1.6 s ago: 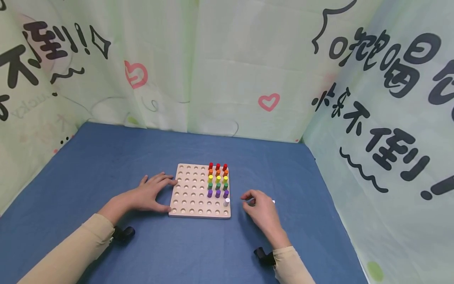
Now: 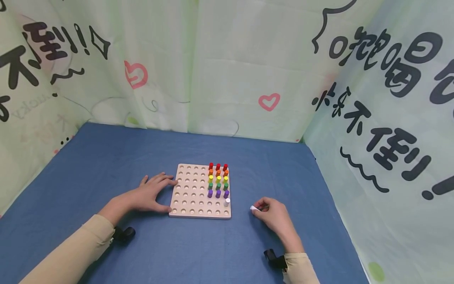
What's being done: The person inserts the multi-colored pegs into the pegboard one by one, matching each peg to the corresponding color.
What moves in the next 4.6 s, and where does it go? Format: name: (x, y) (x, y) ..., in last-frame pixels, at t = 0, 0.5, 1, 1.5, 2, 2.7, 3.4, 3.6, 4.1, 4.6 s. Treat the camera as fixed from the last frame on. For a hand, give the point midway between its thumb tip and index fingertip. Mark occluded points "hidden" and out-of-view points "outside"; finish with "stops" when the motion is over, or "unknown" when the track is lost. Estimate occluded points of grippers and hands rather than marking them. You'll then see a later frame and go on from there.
white peg: (255, 209) (245, 207) (230, 204) (222, 199) (220, 202) stops
right hand: (260, 209) (248, 206) (240, 201) (233, 194) (229, 197) (227, 198) (229, 196) (233, 194) (254, 191) (268, 198)

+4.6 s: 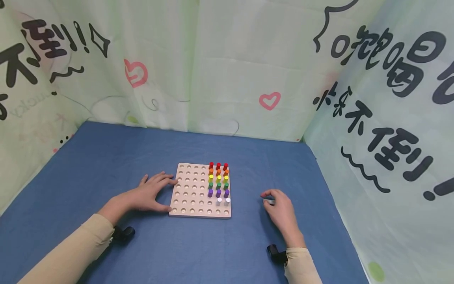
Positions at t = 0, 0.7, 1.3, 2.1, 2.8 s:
white peg: (270, 202) (266, 203) (252, 197) (214, 194) (210, 201)
right hand: (269, 197) (268, 200) (258, 191) (226, 189) (220, 194)

